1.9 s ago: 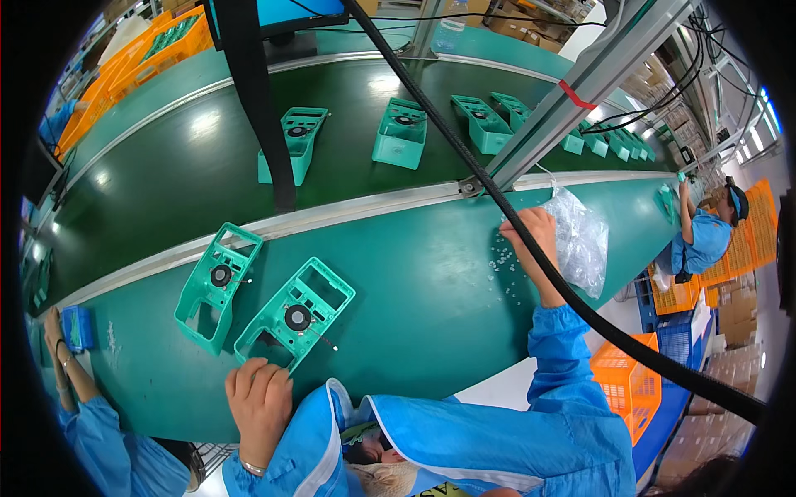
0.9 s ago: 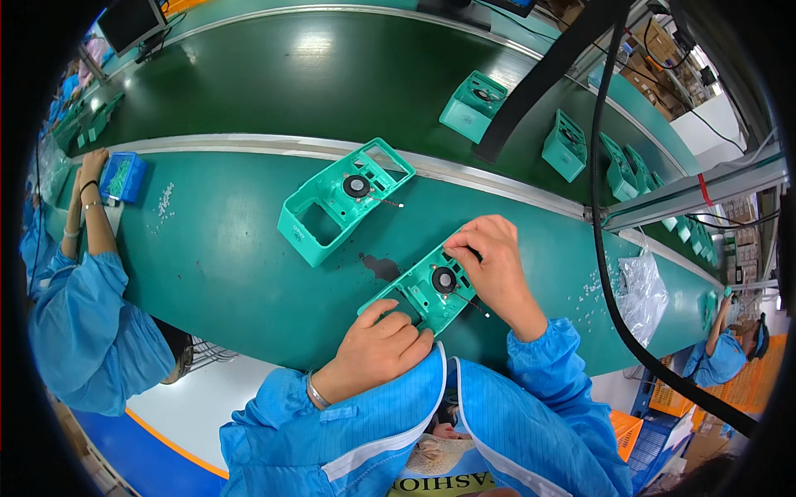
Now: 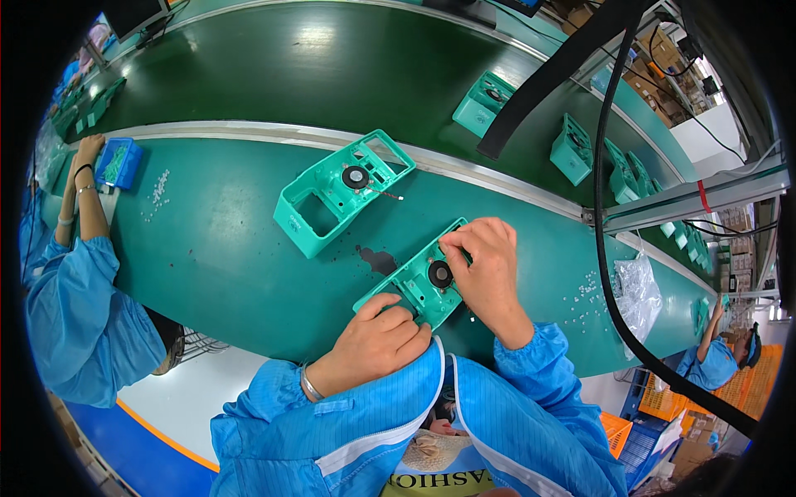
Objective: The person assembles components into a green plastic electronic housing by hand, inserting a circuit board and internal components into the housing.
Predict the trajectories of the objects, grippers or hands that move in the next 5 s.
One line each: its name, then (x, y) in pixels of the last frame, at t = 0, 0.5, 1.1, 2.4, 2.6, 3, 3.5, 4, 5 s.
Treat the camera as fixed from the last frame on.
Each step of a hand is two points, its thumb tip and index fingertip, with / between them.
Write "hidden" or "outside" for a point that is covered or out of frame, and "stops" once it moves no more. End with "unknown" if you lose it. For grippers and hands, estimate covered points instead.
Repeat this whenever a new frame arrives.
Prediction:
left hand: (412, 341)/(426, 333) (415, 343)/(427, 333) (391, 329)/(401, 323) (375, 321)/(386, 317) (377, 322)/(386, 317) (379, 315)/(387, 313) (381, 318)/(390, 313) stops
right hand: (444, 246)/(447, 244) (448, 260)/(444, 248) (589, 259)/(594, 249) (590, 263)/(593, 261) (594, 262)/(596, 261) (465, 294)/(467, 286) (441, 300)/(441, 295) stops

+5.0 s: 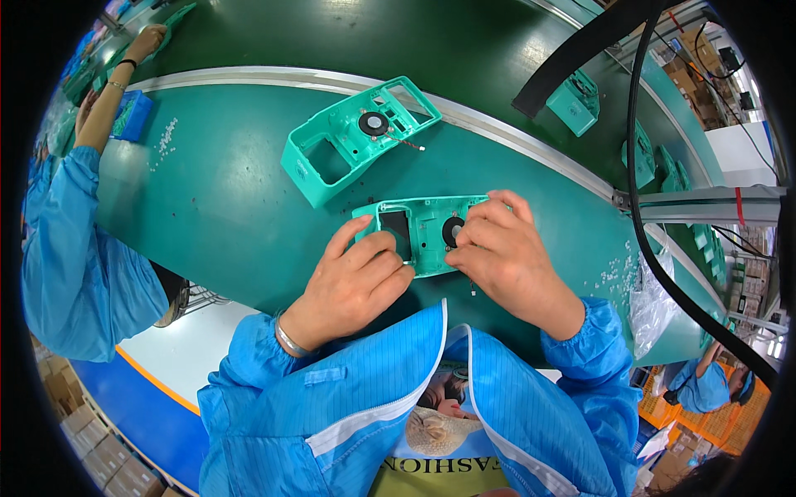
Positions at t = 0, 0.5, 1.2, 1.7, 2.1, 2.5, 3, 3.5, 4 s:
green plastic housing with speaker: (429, 235) (429, 235) (429, 233) (518, 109) (490, 30) (510, 44) stops
green plastic housing with speaker: (358, 139) (358, 139) (358, 139) (358, 139) (358, 139) (358, 139) (362, 135) (428, 221) (431, 226)
left hand: (394, 282)/(404, 276) (390, 280)/(400, 276) (393, 279)/(401, 272) (433, 122)/(433, 112) (459, 42)/(453, 34) (424, 85)/(435, 59) (334, 206)/(338, 173) (407, 284)/(409, 276) (411, 289)/(416, 285)
right hand: (462, 268)/(456, 261) (457, 261)/(457, 254) (454, 258)/(454, 255) (631, 265)/(636, 258) (606, 261)/(611, 259) (607, 264)/(610, 262) (618, 261)/(621, 259) (475, 196)/(475, 193) (467, 189)/(466, 188)

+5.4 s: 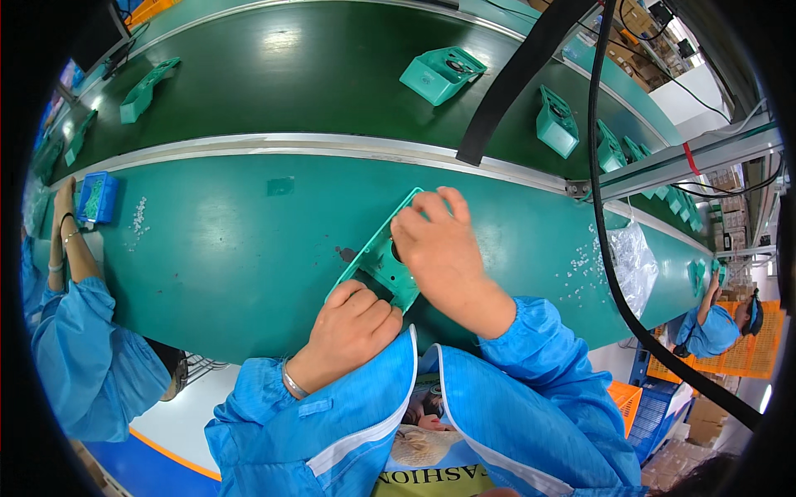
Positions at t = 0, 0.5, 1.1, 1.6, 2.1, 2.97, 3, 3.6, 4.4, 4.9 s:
green plastic housing with speaker: (388, 258) (400, 261) (402, 263) (403, 259) (395, 254) (358, 234) stops
left hand: (389, 321)/(392, 315) (391, 323)/(395, 317) (392, 325)/(398, 316) (396, 326)/(402, 316) (390, 320)/(392, 315) (346, 301)/(350, 290) stops
right hand: (409, 241)/(405, 231) (410, 220)/(411, 218) (418, 227)/(412, 219) (421, 241)/(410, 224) (437, 237)/(416, 217) (590, 230)/(591, 227) (590, 229)/(591, 225) (573, 227)/(574, 225) (563, 228)/(566, 226) (564, 231)/(567, 228)

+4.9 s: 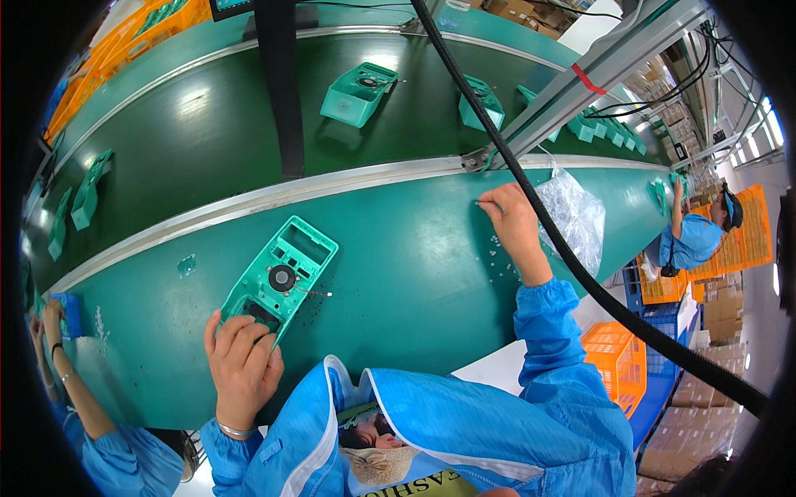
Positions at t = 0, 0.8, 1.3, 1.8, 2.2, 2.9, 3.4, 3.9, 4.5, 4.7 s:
green plastic housing with speaker: (279, 282) (279, 291) (274, 295) (272, 294) (273, 295) (272, 294) (269, 294) (199, 232) (242, 110) (260, 114)
left hand: (270, 351)/(268, 341) (276, 347)/(275, 340) (277, 349)/(275, 344) (278, 347)/(275, 339) (278, 348)/(276, 342) (278, 346)/(275, 342) (277, 346)/(273, 340) (221, 275)/(214, 268) (256, 143)/(243, 117) (184, 157)/(168, 133)
right hand: (481, 206)/(483, 202) (444, 220)/(443, 215) (321, 306)/(313, 301) (324, 299)/(312, 298) (323, 298)/(313, 295) (317, 298)/(309, 297) (314, 300)/(308, 297) (356, 307)/(348, 302) (355, 317)/(341, 316) (354, 323)/(342, 322)

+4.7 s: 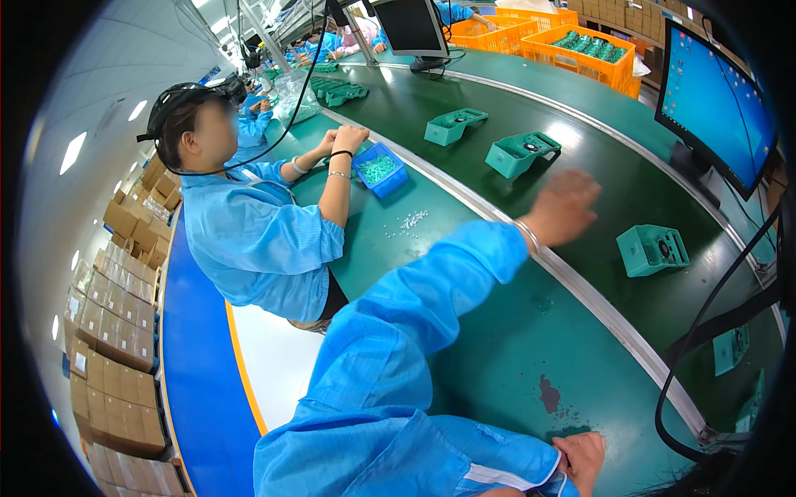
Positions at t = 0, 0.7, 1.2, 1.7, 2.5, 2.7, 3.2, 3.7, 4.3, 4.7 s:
green plastic housing with speaker: (522, 153) (534, 196) (586, 408) (586, 405) (587, 405) (592, 409) (579, 404) (572, 398) (589, 407) (591, 410)
left hand: (590, 218)/(595, 188) (517, 242)/(519, 223) (507, 413)/(512, 409) (507, 413)/(513, 409) (510, 416)/(515, 414) (519, 424)/(522, 423) (525, 434)/(528, 433) (525, 438)/(529, 437) (520, 422)/(523, 423) (517, 420)/(521, 421)
right hand: (555, 450)/(555, 443) (544, 453)/(546, 446) (656, 492)/(660, 491) (663, 481)/(664, 482) (659, 486)/(663, 484) (651, 473)/(656, 472) (601, 384)/(604, 382) (599, 389)/(602, 382) (604, 410)/(619, 387) (686, 477)/(688, 477)

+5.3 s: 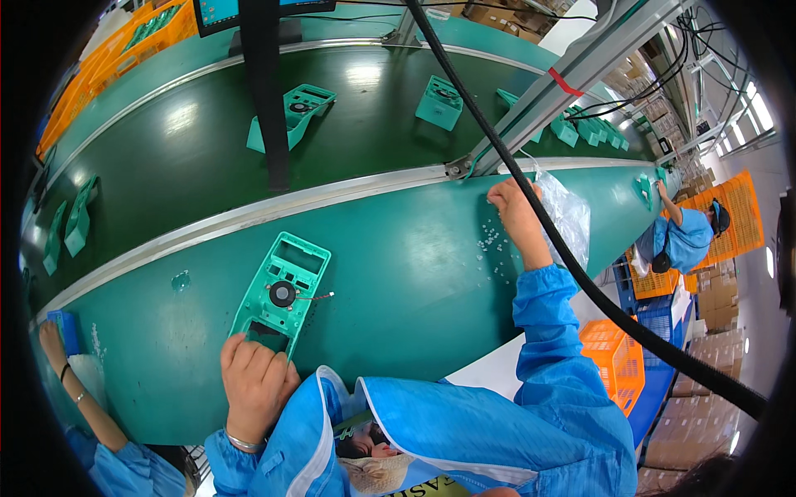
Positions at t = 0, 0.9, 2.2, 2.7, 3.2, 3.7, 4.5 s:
green plastic housing with speaker: (280, 298) (275, 297) (275, 298) (272, 306) (268, 308) (268, 308) (192, 162)
left hand: (286, 366)/(280, 362) (269, 364)/(265, 360) (270, 361)/(266, 358) (273, 363)/(267, 361) (272, 360)/(267, 359) (272, 359)/(268, 357) (202, 195)/(195, 188)
right hand: (489, 199)/(490, 198) (448, 222)/(451, 222) (413, 243)/(411, 235) (307, 316)/(300, 311) (304, 309)/(297, 308) (301, 311)/(298, 306) (367, 360)/(357, 354)

